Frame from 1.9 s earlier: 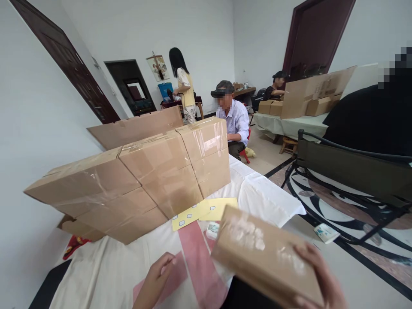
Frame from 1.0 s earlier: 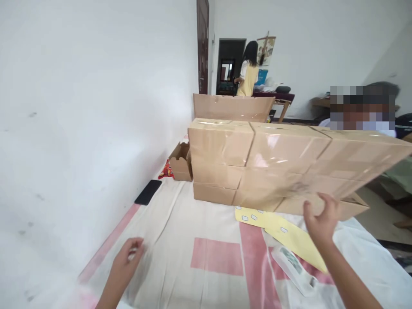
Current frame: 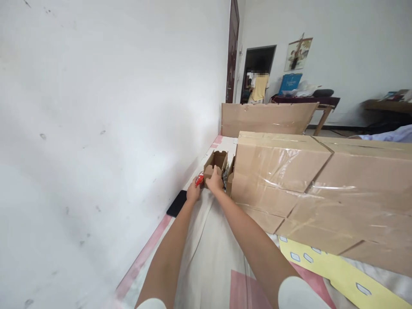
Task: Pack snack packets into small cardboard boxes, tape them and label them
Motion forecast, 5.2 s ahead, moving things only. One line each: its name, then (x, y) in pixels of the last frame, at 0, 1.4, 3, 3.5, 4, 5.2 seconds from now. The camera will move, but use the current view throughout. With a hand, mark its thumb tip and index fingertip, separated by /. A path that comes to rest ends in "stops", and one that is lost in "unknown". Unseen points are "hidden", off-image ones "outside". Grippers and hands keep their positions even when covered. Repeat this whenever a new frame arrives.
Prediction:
small brown cardboard box: (216, 166) outside outside outside outside outside
red snack packet: (200, 179) outside outside outside outside outside
left hand: (201, 183)/(198, 179) (183, 290)/(185, 266) outside outside unknown
right hand: (208, 179)/(214, 168) outside outside/(342, 308) outside/(333, 306) outside/(329, 297) outside

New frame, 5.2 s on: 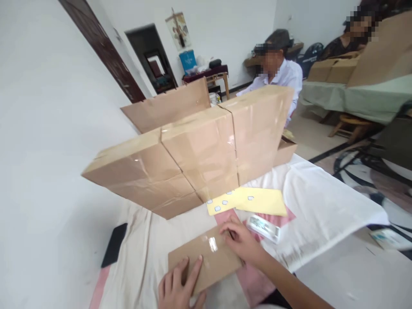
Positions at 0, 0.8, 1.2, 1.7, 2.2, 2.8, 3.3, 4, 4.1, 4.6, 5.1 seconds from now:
right hand: (226, 237)/(219, 234) (272, 223)/(278, 232) (266, 231)/(278, 232) (269, 231)/(281, 237) (272, 234)/(287, 244) (275, 239)/(290, 249) (274, 239)/(290, 249) (278, 242)/(292, 252) (279, 242)/(292, 252) (280, 240)/(295, 250) (279, 243)/(293, 253)

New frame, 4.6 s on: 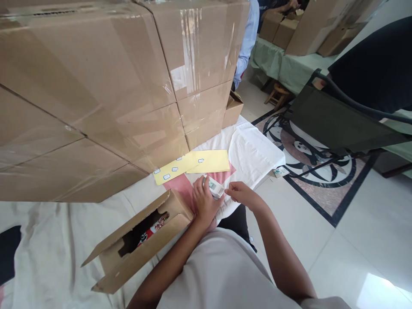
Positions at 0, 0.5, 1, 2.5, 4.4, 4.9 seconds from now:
strip of clear tape: hidden (225, 188) (226, 195) (231, 200) hidden hidden
left hand: (222, 192)/(208, 177) (222, 192)/(207, 177) (223, 192)/(208, 176) (222, 193)/(207, 176) (219, 191)/(213, 183) (221, 190)/(213, 184)
right hand: (224, 192)/(233, 195) (223, 194)/(232, 198) (226, 196)/(235, 199) (233, 199)/(238, 206) (190, 189)/(187, 185) unknown

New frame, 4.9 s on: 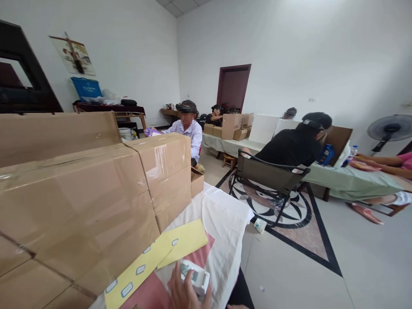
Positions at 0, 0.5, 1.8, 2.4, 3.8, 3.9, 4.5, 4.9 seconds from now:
left hand: (203, 277)/(192, 270) (203, 279)/(188, 265) (202, 280)/(189, 268) (202, 282)/(187, 269) (206, 285)/(189, 273) stops

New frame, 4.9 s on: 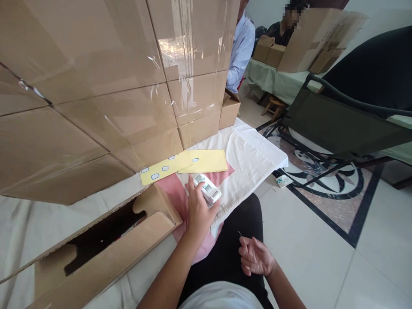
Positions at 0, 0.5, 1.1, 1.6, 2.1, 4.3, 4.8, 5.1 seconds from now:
strip of clear tape: (240, 233) (240, 233) (241, 238) (235, 247) hidden hidden hidden outside
left hand: (217, 198)/(205, 183) (217, 198)/(205, 185) (216, 199)/(203, 184) (213, 198)/(207, 189) (211, 197)/(201, 186) (197, 251)/(207, 235) unknown
right hand: (251, 237)/(246, 248) (251, 236)/(247, 248) (253, 241)/(248, 254) (251, 248)/(245, 260) (255, 262)/(248, 276) unknown

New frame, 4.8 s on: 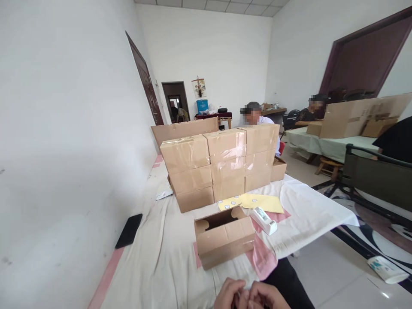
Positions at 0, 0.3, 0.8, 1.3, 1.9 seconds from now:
small brown cardboard box: (224, 236) (224, 236) (221, 230) stops
strip of clear tape: hidden (235, 295) (216, 250) (208, 223) (208, 218)

